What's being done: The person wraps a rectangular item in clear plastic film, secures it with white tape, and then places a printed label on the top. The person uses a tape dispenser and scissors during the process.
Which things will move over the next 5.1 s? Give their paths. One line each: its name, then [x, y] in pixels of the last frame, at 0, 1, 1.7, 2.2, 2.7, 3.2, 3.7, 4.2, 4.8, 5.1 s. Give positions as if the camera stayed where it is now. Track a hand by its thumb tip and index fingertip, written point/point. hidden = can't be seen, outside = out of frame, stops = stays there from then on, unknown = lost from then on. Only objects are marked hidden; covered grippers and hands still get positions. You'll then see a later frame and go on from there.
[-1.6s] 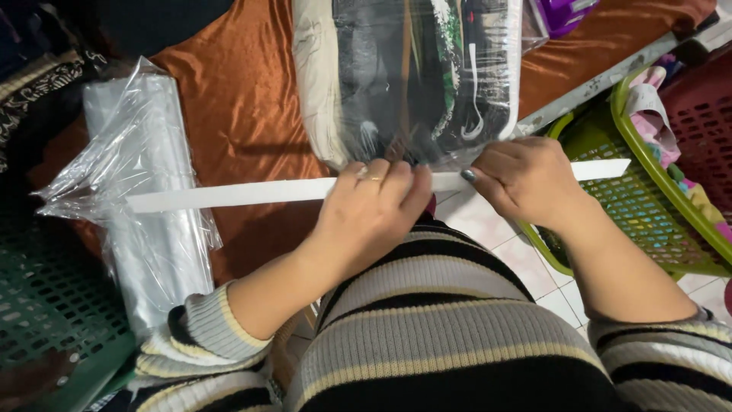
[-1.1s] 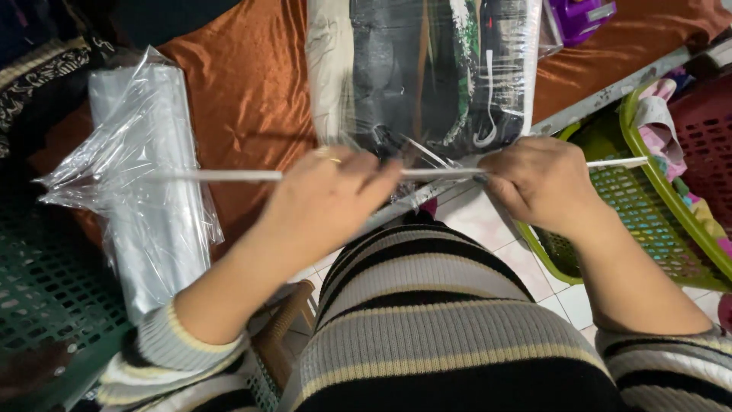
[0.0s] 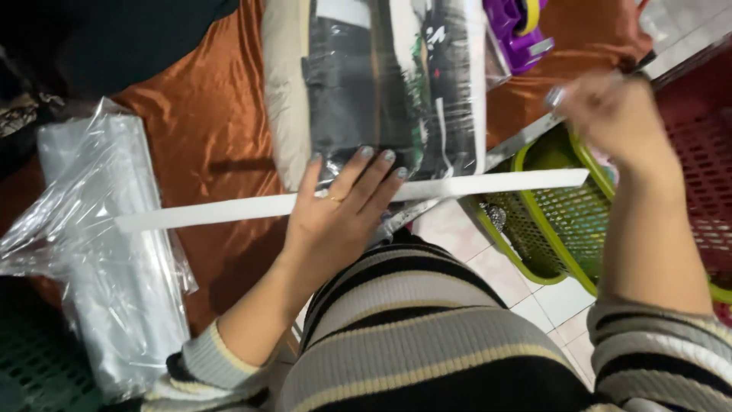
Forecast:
plastic-wrapped bundle of folded clothes: [375, 80] [393, 52] [381, 68] [378, 62] [391, 63] [387, 92] [396, 83] [377, 84] [381, 83] [384, 94]
long white cardboard strip with printed back: [360, 196] [363, 184] [348, 182] [337, 196] [345, 199] [351, 195] [335, 186] [350, 196] [356, 214] [360, 203]
left hand: [379, 211]/[398, 177] [377, 192]/[397, 167] [386, 192]/[402, 157] [415, 201]/[401, 163] [415, 212]/[400, 173] [358, 227]/[357, 201] [317, 194]/[330, 184] [330, 213]/[348, 180] [340, 210]/[363, 176] [355, 212]/[366, 169]
right hand: [557, 106]/[552, 109] [575, 71]/[585, 82] [449, 169]/[471, 143] [562, 24]/[575, 13] [597, 97]/[594, 81] [601, 72]/[607, 59] [360, 210]/[380, 188] unknown

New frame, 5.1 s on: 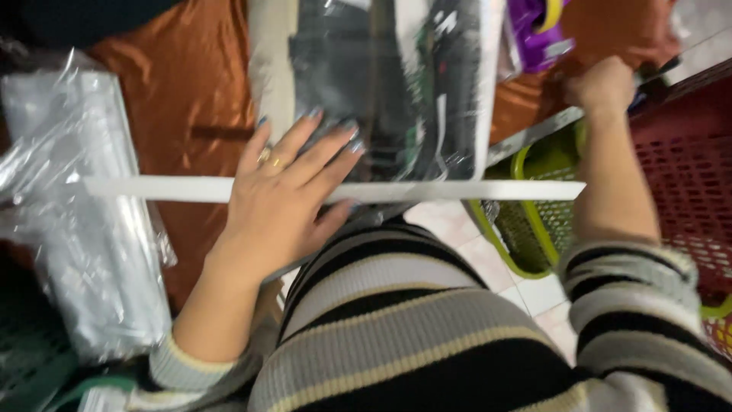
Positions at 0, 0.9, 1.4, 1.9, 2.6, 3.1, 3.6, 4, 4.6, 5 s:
plastic-wrapped bundle of folded clothes: [373, 78] [378, 91] [359, 71] [334, 32] [256, 42] [277, 46] [300, 20] [269, 9] [288, 21] [290, 32]
long white cardboard strip with printed back: [343, 191] [354, 190] [447, 192] [382, 101] outside outside outside [280, 134] [277, 143] [307, 181]
left hand: [337, 200]/[351, 155] [355, 223]/[375, 156] [433, 204]/[444, 153] [354, 241]/[370, 228] [110, 188]/[15, 183] [190, 104]/[152, 77] [265, 169]/[209, 122] [276, 158]/[275, 158] [303, 190]/[302, 182] [297, 190]/[301, 176]
right hand: [571, 78]/[589, 82] [424, 173]/[468, 125] [568, 177]/[572, 190] unknown

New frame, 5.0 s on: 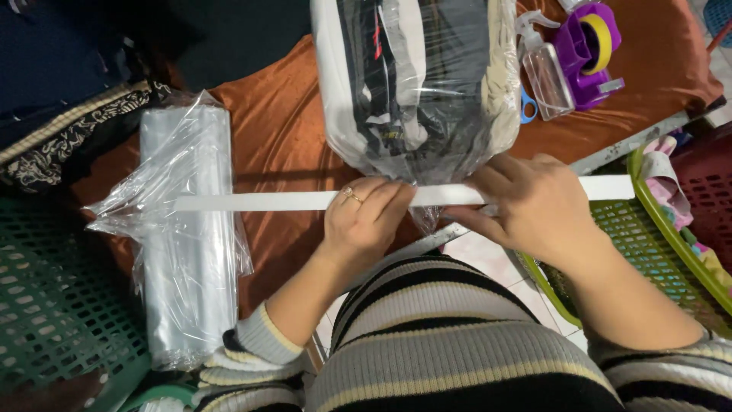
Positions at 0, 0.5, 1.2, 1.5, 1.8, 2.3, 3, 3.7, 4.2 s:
plastic-wrapped bundle of folded clothes: [415, 78] [410, 78] [404, 70] [405, 69] [413, 70] [424, 36] [418, 41] [397, 56] [396, 51]
long white cardboard strip with printed back: [417, 196] [424, 193] [411, 162] [410, 156] [419, 157] [409, 156] [417, 152] [383, 157] [376, 150]
left hand: [408, 204]/[413, 191] [402, 199]/[409, 182] [381, 177]/[391, 158] [371, 174]/[386, 154] [427, 182]/[436, 155] [417, 156]/[439, 142] [418, 155]/[434, 140] [433, 155]/[433, 134] [413, 156]/[429, 138]
right hand: [452, 214]/[482, 188] [460, 204]/[485, 183] [487, 170]/[501, 152] [489, 156]/[506, 150] [505, 157]/[515, 148] [608, 92]/[611, 85] [623, 121]/[630, 119] [480, 128]/[494, 124] outside/[663, 9]

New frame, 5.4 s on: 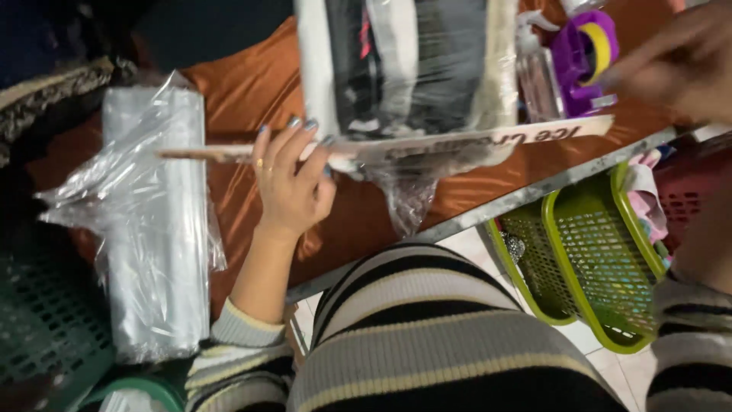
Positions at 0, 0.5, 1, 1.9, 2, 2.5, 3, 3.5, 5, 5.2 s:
plastic-wrapped bundle of folded clothes: [408, 63] [375, 72] [381, 53] [394, 53] [394, 63] [383, 66] [388, 66] [373, 65] [366, 75] [380, 69]
long white cardboard strip with printed back: [389, 148] [329, 161] [364, 150] [382, 151] [386, 161] [369, 159] [360, 160] [355, 162] hidden [611, 60]
left hand: [323, 168]/[326, 144] [319, 167]/[327, 156] [336, 172]/[346, 142] [362, 149]/[376, 111] [367, 156]/[379, 113] [387, 178]/[386, 121] [419, 174]/[404, 102] [392, 157]/[363, 87] [383, 193]/[380, 160] [278, 129]/[242, 93]

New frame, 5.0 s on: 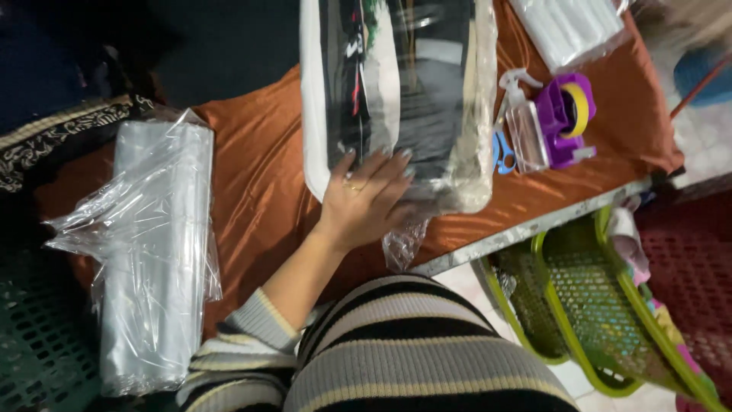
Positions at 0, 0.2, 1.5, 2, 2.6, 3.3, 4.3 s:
plastic-wrapped bundle of folded clothes: [398, 97] [409, 94] [476, 134] [391, 125] [430, 97] [428, 91] [408, 96]
long white cardboard strip with printed back: hidden [622, 101] [664, 79] [604, 94] [618, 142] [303, 143] [275, 162]
left hand: [403, 206]/[404, 174] [311, 139]/[282, 104] [381, 130]/[406, 136] [320, 128]/[312, 122] [311, 104]/[340, 96] [450, 182]/[445, 178] [411, 211]/[415, 192]

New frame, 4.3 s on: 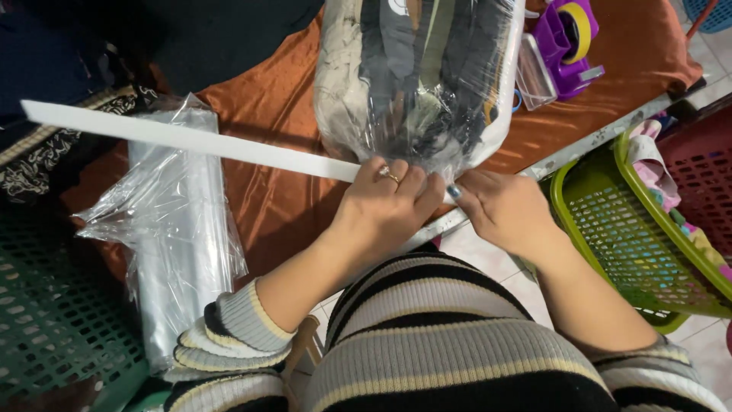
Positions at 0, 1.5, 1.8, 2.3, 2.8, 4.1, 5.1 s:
plastic-wrapped bundle of folded clothes: [417, 71] [415, 58] [430, 54] [431, 62] [428, 65] [421, 62] [431, 56]
long white cardboard strip with printed back: [280, 158] [291, 122] [315, 129] [313, 127] [310, 122] [310, 121] [326, 135]
left hand: [429, 200]/[431, 179] [391, 152]/[409, 129] [397, 160]/[413, 137] [398, 157]/[414, 134] [400, 150]/[416, 131] [391, 158]/[407, 133] [321, 148]/[339, 126]
right hand: [459, 193]/[461, 187] [612, 73]/[613, 76] [602, 86]/[608, 72] [617, 116]/[617, 121] [573, 151]/[566, 145] [602, 134]/[601, 129] [376, 150]/[391, 126]

